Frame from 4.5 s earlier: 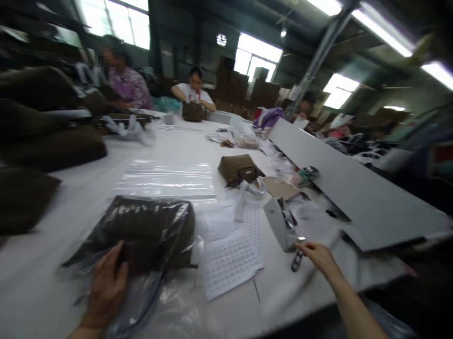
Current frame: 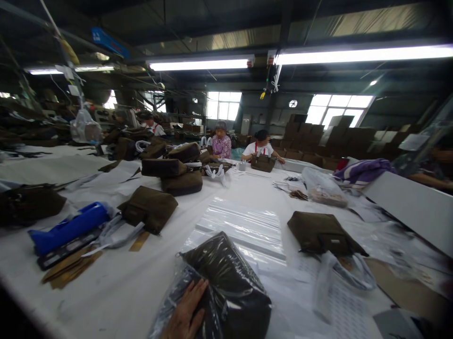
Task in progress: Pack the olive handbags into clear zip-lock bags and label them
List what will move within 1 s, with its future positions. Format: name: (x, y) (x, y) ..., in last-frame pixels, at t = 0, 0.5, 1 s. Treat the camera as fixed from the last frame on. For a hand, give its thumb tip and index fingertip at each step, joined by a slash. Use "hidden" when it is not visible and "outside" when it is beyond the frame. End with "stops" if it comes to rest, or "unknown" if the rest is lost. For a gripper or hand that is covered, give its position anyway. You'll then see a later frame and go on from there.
olive handbag sealed in clear plastic: (221, 287) (217, 306) (207, 298)

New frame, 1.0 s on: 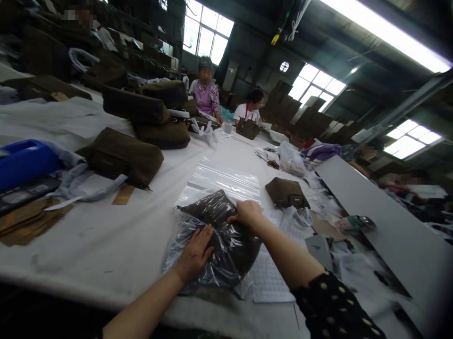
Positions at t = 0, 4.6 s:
right hand: (230, 220)/(239, 210) (316, 256)/(304, 246)

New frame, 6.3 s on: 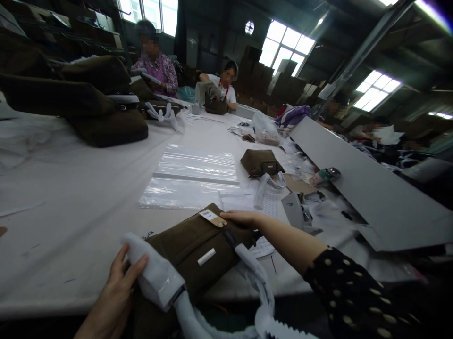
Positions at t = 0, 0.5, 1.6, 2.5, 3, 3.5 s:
olive handbag with white-wrapped straps and tag: (188, 259) (182, 245) (178, 228) (178, 198) stops
clear zip-lock bag: (185, 194) (185, 194) (185, 194) (189, 193) (185, 183) (182, 179)
left hand: (141, 248)/(127, 243) (148, 236)/(136, 215) (186, 223)/(187, 206) (182, 186)/(177, 190) (163, 173)/(163, 179) (162, 184)/(167, 182)
right hand: (219, 215)/(221, 214) (209, 235)/(221, 218) (186, 221)/(190, 202) (203, 203)/(204, 197) (201, 183)/(202, 185) (188, 182)/(192, 175)

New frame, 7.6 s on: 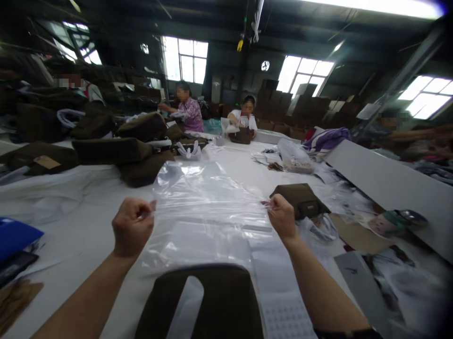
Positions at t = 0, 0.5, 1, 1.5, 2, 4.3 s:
olive handbag with white-wrapped straps and tag: (202, 303) (202, 303) (202, 303) outside outside outside
clear zip-lock bag: (209, 221) (200, 263) (201, 306) (205, 302) (204, 300) outside
clear zip-lock bag: (195, 202) (130, 247) stops
left hand: (157, 203)/(149, 210) (145, 274)/(149, 242) outside/(126, 329) outside/(172, 338) outside outside
right hand: (263, 200)/(273, 208) (270, 269)/(270, 249) outside/(277, 320) outside outside unknown

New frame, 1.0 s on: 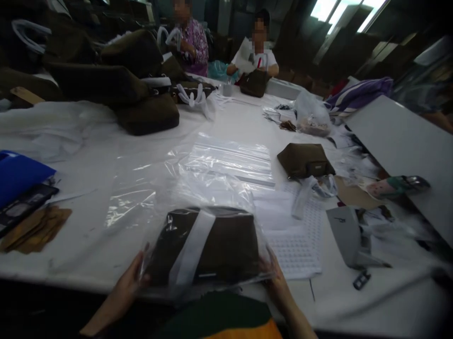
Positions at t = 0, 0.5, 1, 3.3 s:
olive handbag with white-wrapped straps and tag: (207, 247) (212, 246) (212, 242) (216, 252)
clear zip-lock bag: (207, 235) (212, 232) (211, 230) (215, 262)
left hand: (149, 272)/(146, 245) (183, 259)/(187, 250) (188, 268)/(195, 263) (120, 286)/(115, 283)
right hand: (264, 269)/(268, 248) (220, 300)/(220, 278) (209, 289)/(204, 280) unknown

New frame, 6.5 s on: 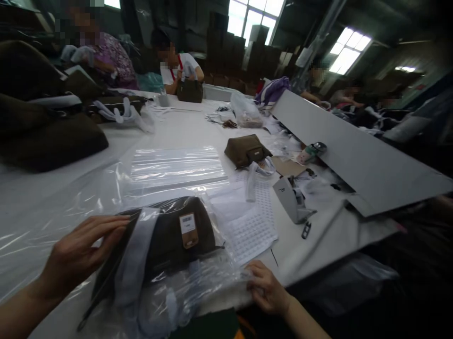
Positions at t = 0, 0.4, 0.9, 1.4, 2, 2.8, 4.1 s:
olive handbag with white-wrapped straps and tag: (159, 250) (152, 229) stops
clear zip-lock bag: (170, 264) (164, 244) (164, 244) (164, 244) (164, 244) (164, 244) (147, 283)
small white label sticker: hidden hidden hidden hidden (254, 205) (256, 205) (95, 231)
left hand: (122, 240)/(129, 229) (231, 192)/(219, 187) (253, 216)/(252, 210) (257, 211)/(257, 211) (255, 210)/(255, 205) (253, 208)/(252, 209) (74, 254)/(90, 245)
right hand: (255, 293)/(248, 294) (266, 224)/(267, 215) (262, 213)/(259, 207) (259, 208)/(257, 200) (258, 207)/(256, 200) (259, 210)/(259, 201) (107, 226)/(106, 229)

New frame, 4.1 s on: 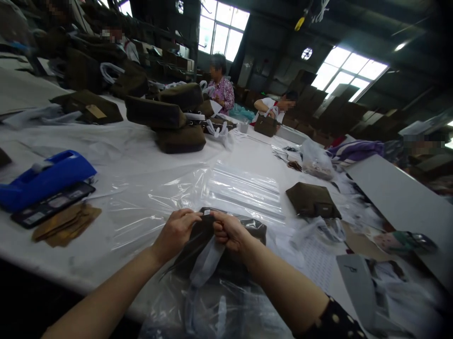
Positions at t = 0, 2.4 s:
olive handbag with white-wrapped straps and tag: (216, 252) (252, 244)
clear zip-lock bag: (209, 275) (240, 232)
left hand: (194, 222)/(201, 221) (202, 177)/(205, 184)
right hand: (214, 213)/(212, 215) (329, 233)/(324, 230)

